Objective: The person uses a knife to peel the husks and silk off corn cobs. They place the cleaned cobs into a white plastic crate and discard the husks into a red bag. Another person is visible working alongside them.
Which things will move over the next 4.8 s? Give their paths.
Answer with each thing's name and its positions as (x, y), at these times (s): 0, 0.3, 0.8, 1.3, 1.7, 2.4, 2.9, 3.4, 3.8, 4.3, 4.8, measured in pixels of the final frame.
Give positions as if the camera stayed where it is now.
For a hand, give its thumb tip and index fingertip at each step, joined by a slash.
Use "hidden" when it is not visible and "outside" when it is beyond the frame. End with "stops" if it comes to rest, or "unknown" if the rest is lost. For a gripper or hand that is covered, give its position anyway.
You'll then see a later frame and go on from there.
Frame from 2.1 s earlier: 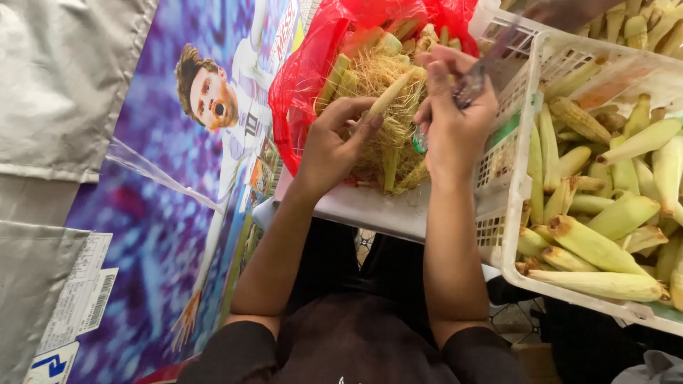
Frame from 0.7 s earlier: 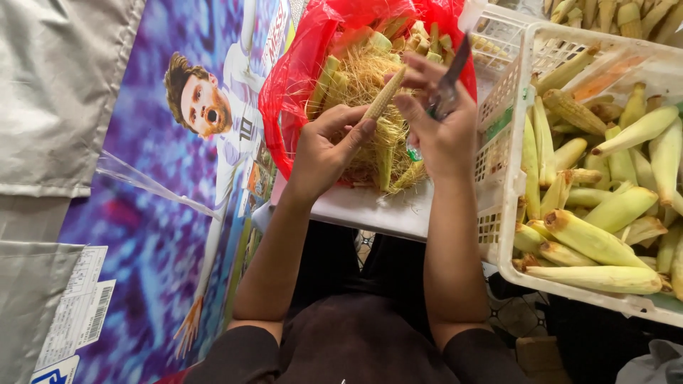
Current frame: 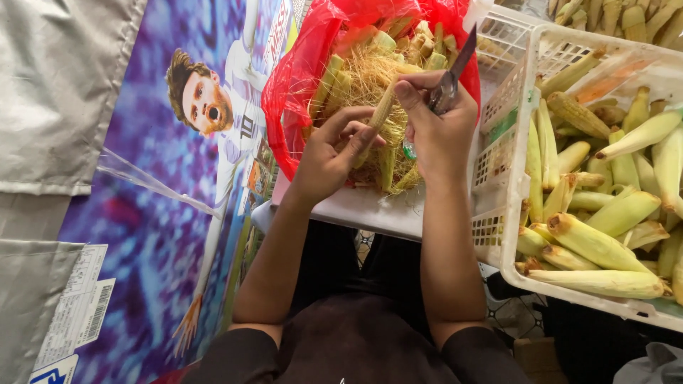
green utility knife: (445, 91) (450, 95) (440, 108) (439, 111) (439, 107) (439, 102) (438, 103) (413, 117) (409, 120) (436, 119) (437, 124)
peeled baby corn cob: (380, 112) (384, 119) (377, 111) (375, 108) (373, 105) (369, 108) (373, 106) (361, 101) (365, 110) (407, 97) (409, 94)
left hand: (373, 135)/(381, 113) (385, 145)/(380, 117) (362, 126)/(377, 116) (365, 123)/(376, 108) (375, 124)/(370, 104) (370, 123)/(366, 103) (371, 124)/(361, 85) (355, 107)/(354, 94) (332, 100)/(336, 98) (332, 116)/(340, 86) (401, 162)/(375, 101)
right hand: (401, 85)/(401, 83) (422, 80)/(415, 85) (403, 99)/(398, 95) (405, 96)/(399, 96) (406, 99)/(423, 72) (400, 93)/(412, 64) (400, 92)/(418, 60) (367, 128)/(379, 94) (366, 133)/(378, 97) (411, 117)/(404, 90) (414, 113)/(412, 91)

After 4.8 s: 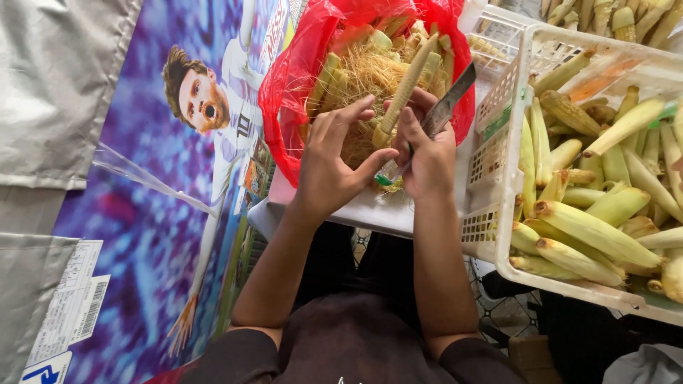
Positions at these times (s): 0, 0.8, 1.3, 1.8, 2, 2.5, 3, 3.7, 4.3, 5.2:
green utility knife: (432, 122) (425, 121) (433, 144) (435, 173) (432, 183) (468, 129) (428, 114) (421, 120) (428, 122) (423, 114)
peeled baby corn cob: (404, 92) (356, 77) (381, 77) (478, 18) (488, 29) (424, 100) (390, 132) (380, 130) (387, 125) (382, 124)
left hand: (396, 158)/(370, 98) (357, 111)/(347, 94) (372, 106)/(365, 94) (462, 39)/(460, 6) (469, 46)/(469, 11) (397, 115)/(404, 75) (386, 131)/(373, 103) (372, 130)/(371, 121) (377, 121)/(379, 119) (378, 116)/(379, 104)
right hand: (409, 111)/(407, 89) (395, 122)/(420, 79) (399, 144)/(433, 101) (431, 182)/(420, 172) (437, 186)/(424, 164) (435, 123)/(463, 100) (400, 135)/(399, 121) (386, 136)/(384, 124) (392, 132)/(400, 120) (385, 126)/(394, 115)

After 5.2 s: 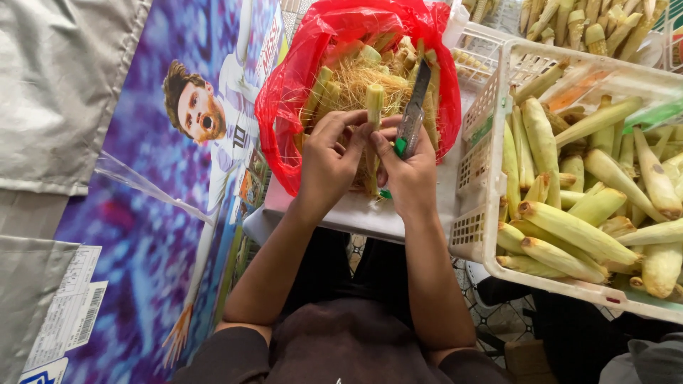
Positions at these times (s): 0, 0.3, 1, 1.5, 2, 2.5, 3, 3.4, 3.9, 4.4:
green utility knife: (411, 123) (413, 120) (403, 122) (445, 131) (430, 135) (408, 131) (404, 133) (408, 120) (590, 134) outside
peeled baby corn cob: (372, 132) (378, 128) (379, 135) (409, 133) (397, 139) (380, 132) (377, 131) (380, 118) (525, 148) outside
left hand: (369, 125)/(369, 114) (356, 112)/(363, 101) (377, 128)/(374, 114) (354, 129)/(358, 126) (381, 140)/(384, 131) (370, 131)/(374, 121) (367, 130)/(369, 126) (368, 128)/(370, 116) (341, 134)/(346, 125) (341, 140)/(346, 134)
right hand: (376, 134)/(384, 124) (388, 126)/(387, 117) (383, 136)/(379, 130) (422, 141)/(413, 128) (409, 147)/(405, 136) (381, 142)/(384, 130) (377, 139)/(380, 131) (380, 125)/(382, 115) (544, 150)/(535, 133) outside

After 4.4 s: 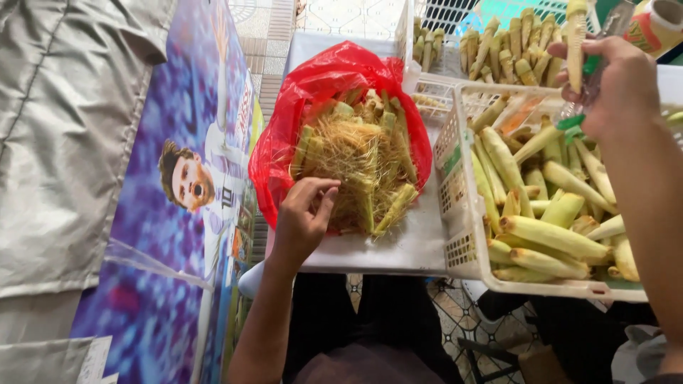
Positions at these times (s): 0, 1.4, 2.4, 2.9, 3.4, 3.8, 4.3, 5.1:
green utility knife: (593, 77) (530, 28) (520, 29) (520, 21) (518, 23) (529, 46) (530, 49) (546, 68)
peeled baby corn cob: (575, 45) (513, 25) (501, 23) (497, 23) (495, 26) (506, 48) hidden hidden
left hand: (334, 193)/(337, 187) (339, 185)/(343, 180) (342, 190)/(346, 183) (332, 192)/(335, 186) (333, 193)/(336, 187) (335, 192)/(339, 186) (334, 186)/(337, 180) (345, 203)/(348, 193)
right hand: (587, 45)/(580, 41) (516, 22)/(515, 16) (504, 18)/(508, 12) (500, 19)/(505, 15) (498, 20)/(503, 16) (506, 42)/(506, 48) (503, 53)/(501, 63) (538, 38)/(528, 46)

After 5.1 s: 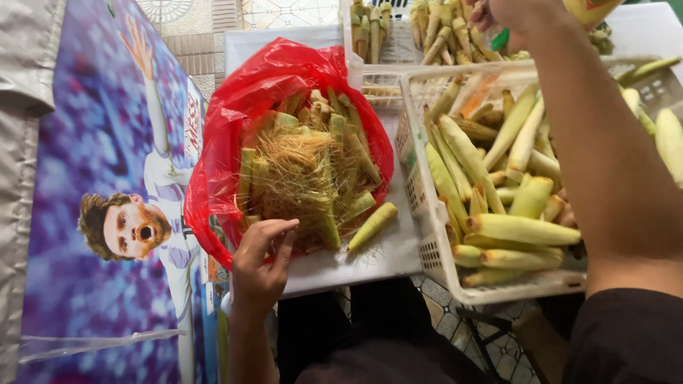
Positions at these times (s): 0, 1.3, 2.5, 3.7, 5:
green utility knife: (502, 34) (587, 184) (677, 203) (651, 198) (611, 196)
left hand: (293, 235)/(295, 224) (459, 154)/(463, 162) (551, 132)/(584, 123) (536, 134)/(524, 97) (533, 198)/(525, 199)
right hand: (488, 1)/(478, 11) (574, 194)/(565, 177) (651, 200)/(642, 183) (628, 195)/(619, 179) (549, 204)/(565, 194)

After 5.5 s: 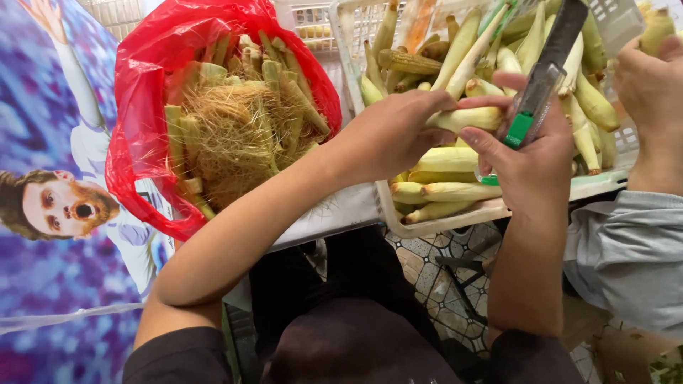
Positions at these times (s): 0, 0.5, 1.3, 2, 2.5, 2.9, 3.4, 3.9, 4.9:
green utility knife: (534, 101) (403, 170) (258, 185) (253, 178) (244, 185) (244, 175) (250, 134) (251, 118) (265, 122)
corn cob in pale green husk: (454, 121) (262, 106) (206, 193) (217, 185) (214, 191) (220, 184) (201, 167) (193, 157) (231, 168)
left hand: (449, 138)/(451, 119) (275, 122)/(268, 95) (224, 181)/(219, 168) (230, 185)/(217, 168) (230, 188)/(229, 171) (239, 187)/(222, 166) (209, 165)/(215, 160) (202, 150)/(200, 146) (225, 145)/(215, 129)
right hand: (461, 127)/(495, 82) (416, 193)/(360, 169) (260, 189)/(243, 171) (255, 180)/(240, 167) (240, 183)/(224, 170) (245, 178)/(231, 168) (259, 143)/(249, 134) (233, 128)/(244, 126) (236, 135)/(237, 132)

